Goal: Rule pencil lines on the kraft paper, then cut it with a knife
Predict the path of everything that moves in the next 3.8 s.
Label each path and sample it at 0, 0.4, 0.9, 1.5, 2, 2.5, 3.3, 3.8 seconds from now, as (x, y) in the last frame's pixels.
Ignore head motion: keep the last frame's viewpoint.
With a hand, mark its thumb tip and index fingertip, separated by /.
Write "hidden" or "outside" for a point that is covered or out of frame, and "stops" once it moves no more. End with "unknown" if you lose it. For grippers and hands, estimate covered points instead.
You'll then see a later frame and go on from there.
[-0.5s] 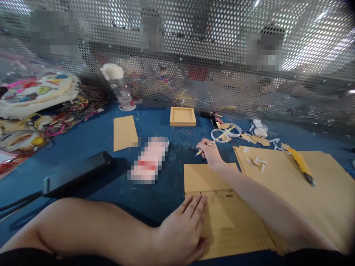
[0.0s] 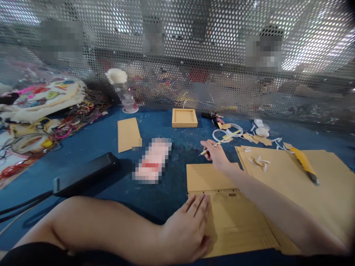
light green pencil: (219, 143) (224, 174) (219, 175) (219, 176) (222, 174) (221, 173) stops
right hand: (201, 143)/(208, 150) (194, 183)/(204, 186) (194, 183)/(202, 186) (194, 183)/(203, 187) (198, 183)/(205, 184) (199, 185)/(205, 186) (201, 182)/(208, 184) (201, 182)/(208, 183)

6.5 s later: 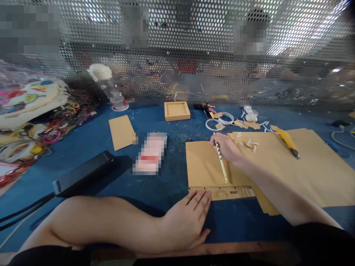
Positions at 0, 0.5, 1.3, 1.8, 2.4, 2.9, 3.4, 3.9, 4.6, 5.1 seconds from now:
light green pencil: (221, 161) (221, 159) (245, 188) (240, 186) (228, 184) (227, 182) (227, 183) (226, 182) (228, 180) (228, 179)
left hand: (211, 232)/(211, 200) outside/(211, 208) (211, 258)/(211, 207) (210, 258)/(211, 208) (210, 257)/(210, 208) (210, 259)/(211, 209) (211, 258)/(211, 208) stops
right hand: (216, 145)/(215, 147) (212, 145)/(212, 146) (203, 174)/(200, 184) (201, 178)/(196, 180) (196, 186)/(205, 190) (196, 186)/(205, 190) (196, 187)/(204, 191) (197, 187)/(204, 190) (200, 186)/(207, 189) (201, 186)/(207, 189)

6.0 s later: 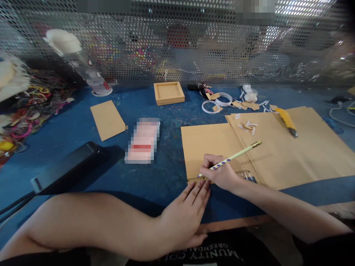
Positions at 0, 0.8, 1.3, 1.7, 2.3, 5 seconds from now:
light green pencil: (229, 160) (230, 157) (229, 156) (229, 156) (263, 135) hidden
clear plastic ruler: (222, 182) (222, 182) (222, 182) (222, 182) (223, 189) (197, 163)
right hand: (203, 170)/(211, 171) (205, 167)/(213, 169) (205, 168)/(213, 169) (205, 167)/(214, 168) (238, 121)/(238, 125) unknown

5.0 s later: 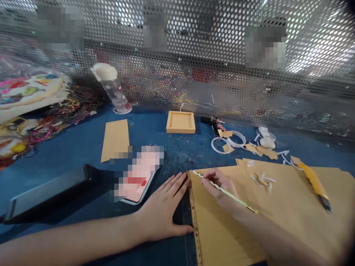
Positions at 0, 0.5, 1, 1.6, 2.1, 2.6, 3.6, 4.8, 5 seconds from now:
light green pencil: hidden hidden hidden (220, 196) (220, 196) (220, 196) outside outside outside
clear plastic ruler: (192, 220) (192, 219) (190, 219) (190, 219) (190, 219) (190, 219) (190, 219) (191, 263) (191, 263)
left hand: (193, 233)/(191, 181) (190, 230)/(191, 180) (190, 230)/(191, 181) (193, 231)/(191, 181) (193, 232)/(189, 180) (194, 234)/(189, 180) (194, 233)/(189, 179) outside/(193, 206) outside/(192, 209)

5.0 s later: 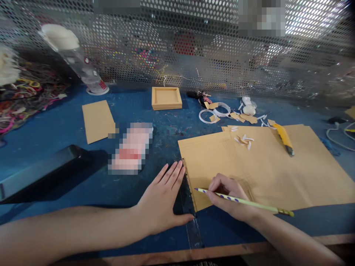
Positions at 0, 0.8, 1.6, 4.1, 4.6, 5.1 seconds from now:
light green pencil: (241, 201) (241, 198) (240, 197) (211, 152) stops
clear plastic ruler: (189, 203) (190, 203) (190, 203) (188, 176) stops
right hand: (207, 192)/(214, 195) (208, 193)/(217, 199) (208, 195)/(220, 201) (198, 149)/(195, 147) (197, 147)/(198, 149) (196, 147)/(197, 149)

